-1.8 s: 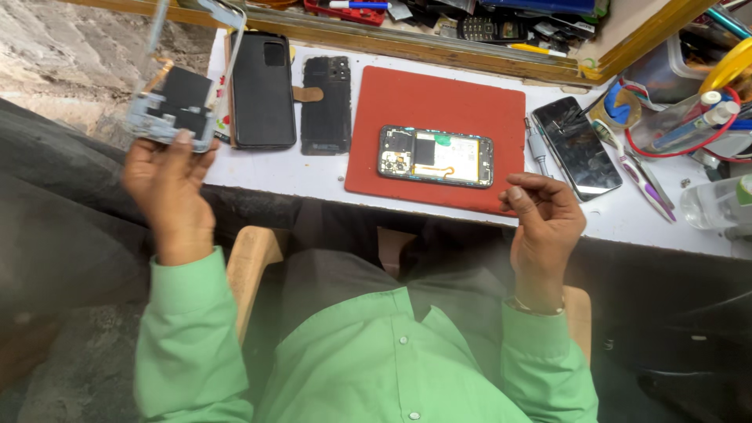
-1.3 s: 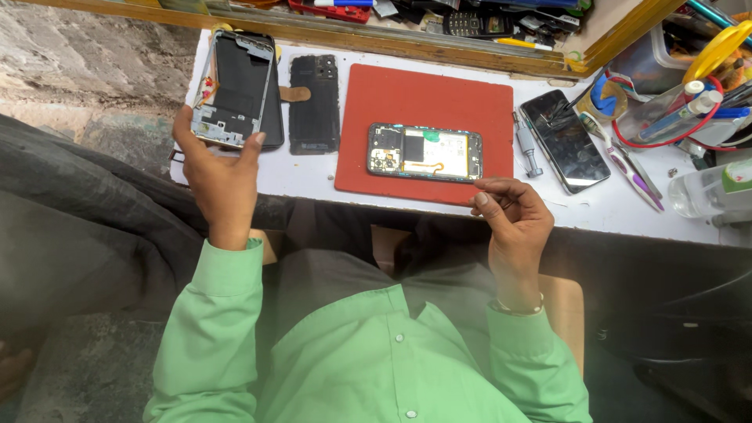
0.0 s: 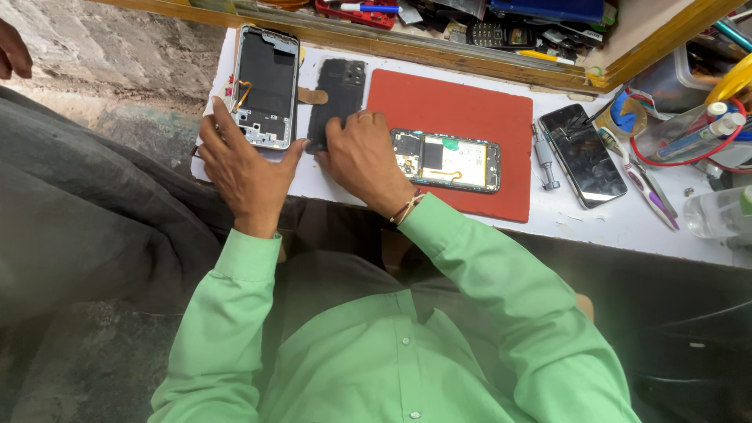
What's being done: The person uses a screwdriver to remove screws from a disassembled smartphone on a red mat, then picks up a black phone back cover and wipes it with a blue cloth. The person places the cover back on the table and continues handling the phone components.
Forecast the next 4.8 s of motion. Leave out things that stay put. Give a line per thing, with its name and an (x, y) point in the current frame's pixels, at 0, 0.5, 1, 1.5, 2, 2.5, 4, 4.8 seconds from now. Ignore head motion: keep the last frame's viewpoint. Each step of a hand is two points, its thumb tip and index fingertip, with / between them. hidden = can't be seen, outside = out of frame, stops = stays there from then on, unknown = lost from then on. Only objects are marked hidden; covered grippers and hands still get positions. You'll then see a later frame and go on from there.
silver phone mid-frame: (264, 88) (259, 83) (211, 60) (184, 77) (250, 99) (235, 133) hidden hidden
black flip phone case: (270, 90) (270, 90) (266, 87) (264, 65) (266, 61) (258, 80) stops
black phone back cover: (337, 101) (337, 102) (337, 92) (337, 92) (337, 92) (337, 92) (384, 242) (425, 259)
left hand: (302, 145)/(215, 102) (287, 131)/(213, 101) (168, 125)/(212, 111) (198, 142)/(162, 124) (274, 137)/(206, 92) (269, 147)/(196, 85) (366, 232)/(354, 215) (371, 193)/(370, 200)
right hand: (320, 155)/(341, 134) (333, 156)/(347, 141) (295, 154)/(291, 124) (294, 107)/(299, 95) (284, 97)/(289, 85) (268, 147)/(264, 124) (414, 266)/(425, 234) (457, 242)/(471, 217)

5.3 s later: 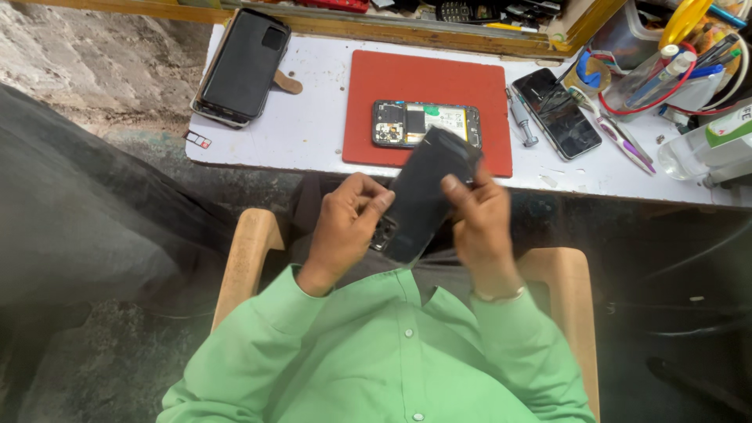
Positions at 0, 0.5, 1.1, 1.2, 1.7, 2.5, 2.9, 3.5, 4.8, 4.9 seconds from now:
black phone back cover: (425, 195) (407, 177) (401, 179) (398, 181) (412, 176) (379, 219) (381, 233) (391, 194) (431, 196) (432, 197)
left hand: (390, 193)/(384, 200) (374, 186)/(375, 190) (371, 200)/(366, 205) (371, 197)/(367, 202) (381, 189)/(373, 199) (344, 162)/(347, 174) (347, 166)/(338, 187) (318, 154)/(325, 179) (355, 188)/(351, 196) (354, 187)/(347, 196)
right hand: (438, 192)/(438, 171) (412, 212)/(406, 199) (399, 222)/(398, 200) (400, 223)/(398, 200) (409, 215)/(405, 197) (392, 254)/(382, 227) (403, 263)/(387, 241) (435, 239)/(426, 214) (462, 218)/(464, 215) (460, 221)/(462, 217)

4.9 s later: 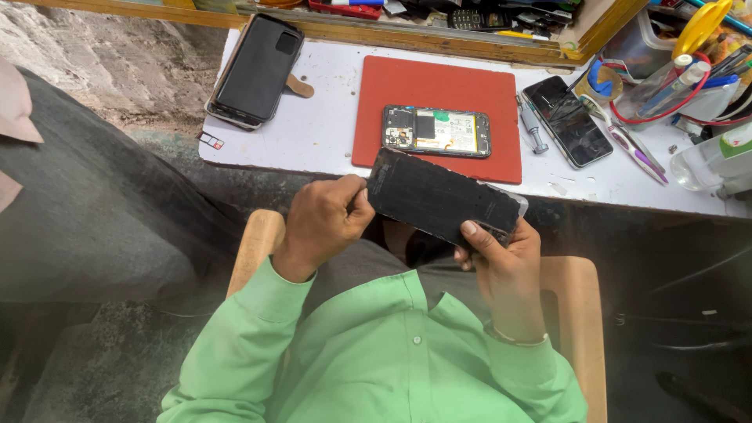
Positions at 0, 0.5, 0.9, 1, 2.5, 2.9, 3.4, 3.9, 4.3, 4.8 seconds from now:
black phone back cover: (444, 202) (440, 201) (445, 206) (443, 207) (431, 202) (432, 210) (424, 212) (382, 247) (381, 266) (390, 263)
left hand: (365, 191)/(357, 200) (332, 166)/(327, 176) (254, 146)/(245, 141) (288, 161)/(279, 150) (352, 177)/(358, 186) (348, 172)/(350, 177) (368, 177)/(363, 186) (396, 209)/(382, 218) (397, 202)/(394, 207) (391, 192)/(370, 209)
right hand: (469, 226)/(471, 223) (468, 227)/(470, 222) (478, 229)/(481, 225) (476, 230)/(479, 225) (458, 218)/(458, 217) (453, 230)/(455, 226) (450, 223)/(451, 222) (400, 254)/(405, 251) (400, 262)/(406, 263) (402, 251)/(392, 232)

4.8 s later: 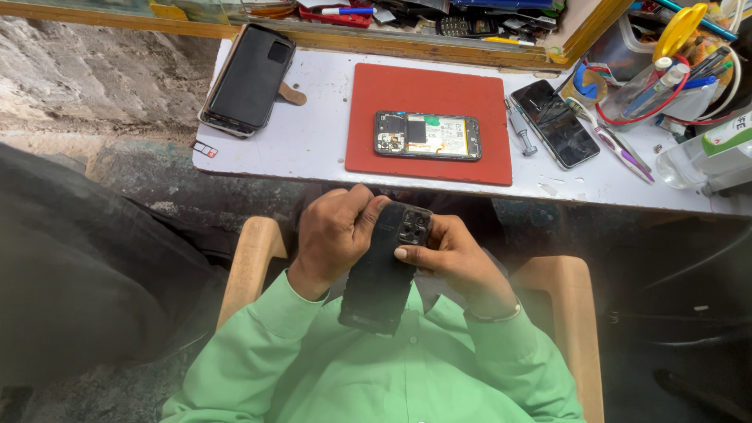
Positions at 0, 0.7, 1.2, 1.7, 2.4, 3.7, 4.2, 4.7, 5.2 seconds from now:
black phone back cover: (385, 267) (387, 249) (352, 219) (316, 213) (335, 235) (345, 215) (365, 160) stops
disassembled smartphone: (427, 135) (427, 135) (427, 135) (427, 135) (427, 135) (431, 111) (453, 92) stops
blue cloth: (584, 81) (584, 81) (584, 81) (584, 81) (585, 73) hidden (518, 142) (476, 188) (453, 191)
left hand: (385, 197)/(364, 213) (381, 205)/(381, 195) (352, 199)/(347, 171) (307, 187)/(308, 171) (316, 216)/(329, 198) (323, 195)/(330, 182) (356, 138)/(336, 122) (443, 188)/(443, 180) (413, 189)/(427, 181)
right hand: (397, 254)/(387, 236) (401, 232)/(393, 220) (419, 205)/(409, 215) (606, 149)/(611, 134) (575, 79)/(572, 69) (427, 141)/(453, 96) (500, 144)/(509, 115) (474, 176)/(481, 173) (443, 196)/(444, 182)

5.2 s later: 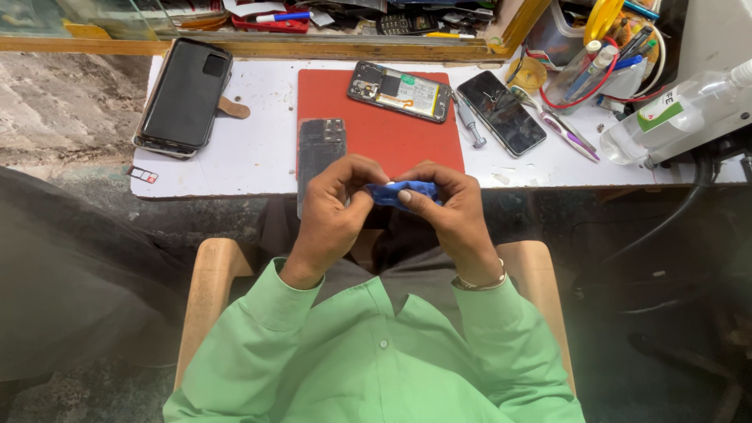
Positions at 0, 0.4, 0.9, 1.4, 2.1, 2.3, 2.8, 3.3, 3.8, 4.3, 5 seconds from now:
blue cloth: (401, 193) (401, 188) (446, 180) (538, 152) (675, 111) (715, 98) (397, 194) (373, 185) (345, 198) (309, 159) (327, 131)
silver precision screwdriver: (466, 119) (466, 119) (466, 119) (466, 119) (466, 119) (466, 119) (466, 119) (466, 119) (466, 119) (470, 114) (429, 141)
left hand: (372, 192)/(384, 182) (385, 186)/(380, 177) (388, 208)/(401, 181) (282, 226)/(290, 214) (310, 205)/(283, 187) (320, 203)/(296, 185) (387, 206)/(376, 190) (374, 207)/(371, 195) (351, 198)/(352, 190) (318, 161)/(317, 161) (334, 131)/(326, 132)
right hand: (403, 195)/(402, 180) (401, 197)/(403, 186) (455, 171)/(458, 156) unknown

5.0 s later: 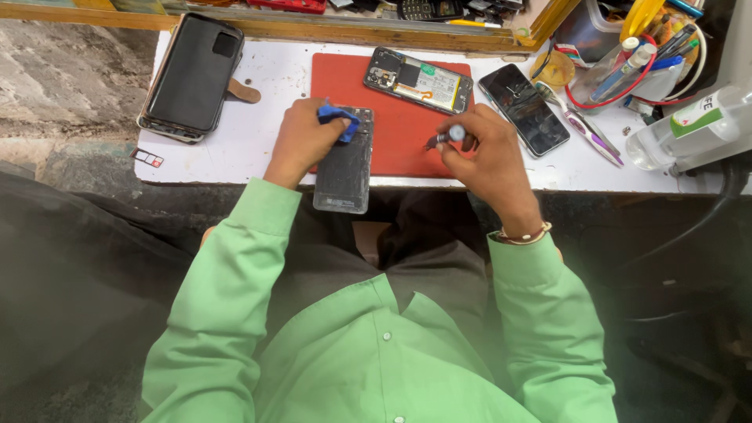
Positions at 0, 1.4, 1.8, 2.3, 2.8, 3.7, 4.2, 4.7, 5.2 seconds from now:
blue cloth: (338, 120) (355, 117) (357, 115) (355, 108) (358, 108) (363, 70) (361, 73) (362, 73) (355, 67)
silver precision screwdriver: (447, 137) (406, 114) (403, 116) (399, 115) (405, 111) (424, 79) (413, 80) (412, 80) (432, 77)
left hand: (346, 120)/(337, 120) (359, 121)/(349, 116) (363, 120)/(347, 114) (363, 112)/(344, 104) (361, 112)/(344, 104) (372, 67)/(368, 67) (366, 73)/(360, 71) (369, 73)/(362, 69) (365, 62)/(361, 67)
right hand: (444, 146)/(444, 132) (392, 119)/(395, 108) (388, 122)/(394, 113) (388, 117)/(392, 108) (390, 114)/(394, 106) (415, 82)/(425, 72) (398, 84)/(405, 74) (398, 83)/(404, 74) (415, 77)/(424, 70)

